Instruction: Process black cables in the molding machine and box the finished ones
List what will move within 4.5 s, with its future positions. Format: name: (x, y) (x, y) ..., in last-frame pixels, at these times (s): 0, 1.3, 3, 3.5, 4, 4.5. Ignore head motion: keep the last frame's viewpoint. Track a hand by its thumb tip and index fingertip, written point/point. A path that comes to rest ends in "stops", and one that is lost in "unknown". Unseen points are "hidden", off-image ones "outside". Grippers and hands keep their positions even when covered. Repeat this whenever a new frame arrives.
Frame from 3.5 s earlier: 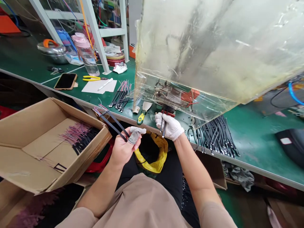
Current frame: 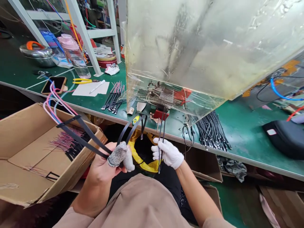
bunch of black cables with pink wires: (83, 136) (90, 136) (124, 157) (143, 153) (132, 174) (120, 136)
black cable pair: (128, 129) (124, 129) (142, 155) (151, 154) (153, 175) (126, 129)
black cable pair: (161, 139) (161, 124) (158, 121) stops
left hand: (126, 152)/(124, 164) (121, 148)/(122, 158) (138, 169)/(134, 186) (150, 164)/(147, 176) (145, 183)/(135, 202) (138, 148)/(136, 143)
right hand: (160, 142)/(156, 140) (159, 112)/(156, 110) (159, 136)/(161, 137) unknown

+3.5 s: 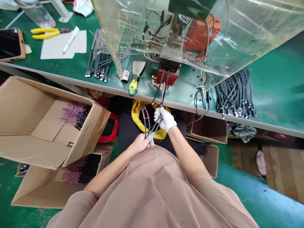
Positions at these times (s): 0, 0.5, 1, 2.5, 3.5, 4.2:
bunch of black cables with pink wires: (147, 125) (135, 147) (105, 113) outside (11, 123) (98, 128)
black cable pair: (155, 126) (157, 149) (111, 102) hidden hidden hidden
black cable pair: (161, 86) (161, 86) (161, 86) (80, 107) (90, 104) (132, 122)
black cable pair: hidden hidden hidden (161, 111) hidden (160, 88)
left hand: (155, 135)/(152, 145) (149, 156)/(141, 170) (134, 127)/(132, 119) (64, 150)/(92, 157) (73, 131)/(98, 142) (130, 141)/(131, 154)

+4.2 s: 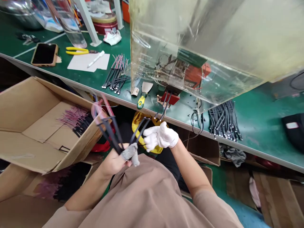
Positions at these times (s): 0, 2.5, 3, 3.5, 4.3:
bunch of black cables with pink wires: (110, 133) (146, 88) (153, 99) (71, 115) (79, 115)
black cable pair: (164, 106) (164, 106) (167, 102) (124, 119) (124, 112)
black cable pair: hidden (241, 115) (236, 120) (166, 125) (170, 110)
left hand: (137, 147)/(134, 161) (168, 105)/(163, 106) (170, 113)/(164, 124) (126, 135)/(128, 149) (127, 133)/(124, 144)
right hand: (158, 117)/(146, 132) (249, 106)/(250, 105) (244, 114)/(245, 110) (164, 132)/(159, 130) (169, 99)/(167, 96)

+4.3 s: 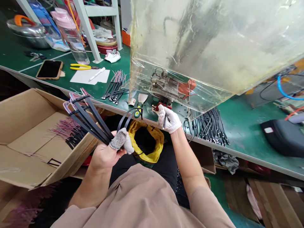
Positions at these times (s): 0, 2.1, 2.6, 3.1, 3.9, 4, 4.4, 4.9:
bunch of black cables with pink wires: (89, 120) (112, 141) (121, 128) (122, 116) (154, 109) (147, 116) (83, 122) (90, 122)
black cable pair: (126, 118) (132, 136) (130, 121) hidden hidden hidden hidden hidden
black cable pair: (164, 118) (162, 115) (162, 115) (162, 115) (164, 112) (160, 118) (129, 120) (128, 119)
black cable pair: hidden hidden hidden (207, 124) (211, 129) (221, 123) (162, 134) (161, 120)
left hand: (128, 135)/(124, 147) (132, 153)/(135, 160) (139, 142)/(141, 137) (148, 122)/(148, 122) (167, 122)/(163, 131) (162, 128)/(158, 138) (129, 140)/(125, 155) (130, 138)/(126, 150)

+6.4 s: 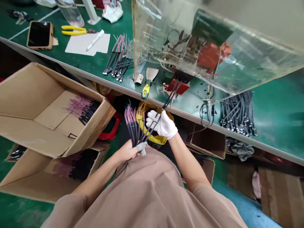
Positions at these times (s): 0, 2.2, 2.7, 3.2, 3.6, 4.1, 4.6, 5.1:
bunch of black cables with pink wires: (134, 129) (134, 108) (140, 93) (146, 94) (150, 96) (53, 108) (62, 106) (59, 107)
black cable pair: (172, 95) (172, 95) (172, 95) (171, 94) (171, 93) (115, 108) stops
black cable pair: hidden hidden hidden (249, 110) (277, 113) (170, 116) (171, 101) (171, 99)
left hand: (147, 144)/(142, 154) (160, 120)/(162, 120) (161, 108)/(159, 110) unknown
right hand: (162, 111)/(152, 113) (209, 95)/(210, 95) unknown

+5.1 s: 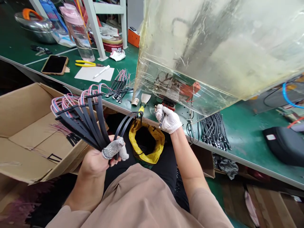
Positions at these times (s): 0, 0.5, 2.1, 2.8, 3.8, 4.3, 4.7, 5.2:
bunch of black cables with pink wires: (85, 122) hidden (121, 118) (142, 101) (122, 109) (102, 118) (99, 119) (99, 121)
black cable pair: (162, 118) (162, 115) (162, 115) (162, 115) (149, 118) (136, 122) (133, 121) (134, 124)
black cable pair: hidden hidden hidden (223, 119) (164, 137) (166, 123) (167, 120) (168, 120)
right hand: (162, 108)/(160, 105) (158, 120)/(145, 129) (173, 134)/(171, 135) (220, 120)/(217, 118) (164, 138)/(159, 137) (165, 111)/(165, 112) (166, 108)/(166, 108) (167, 108)/(166, 107)

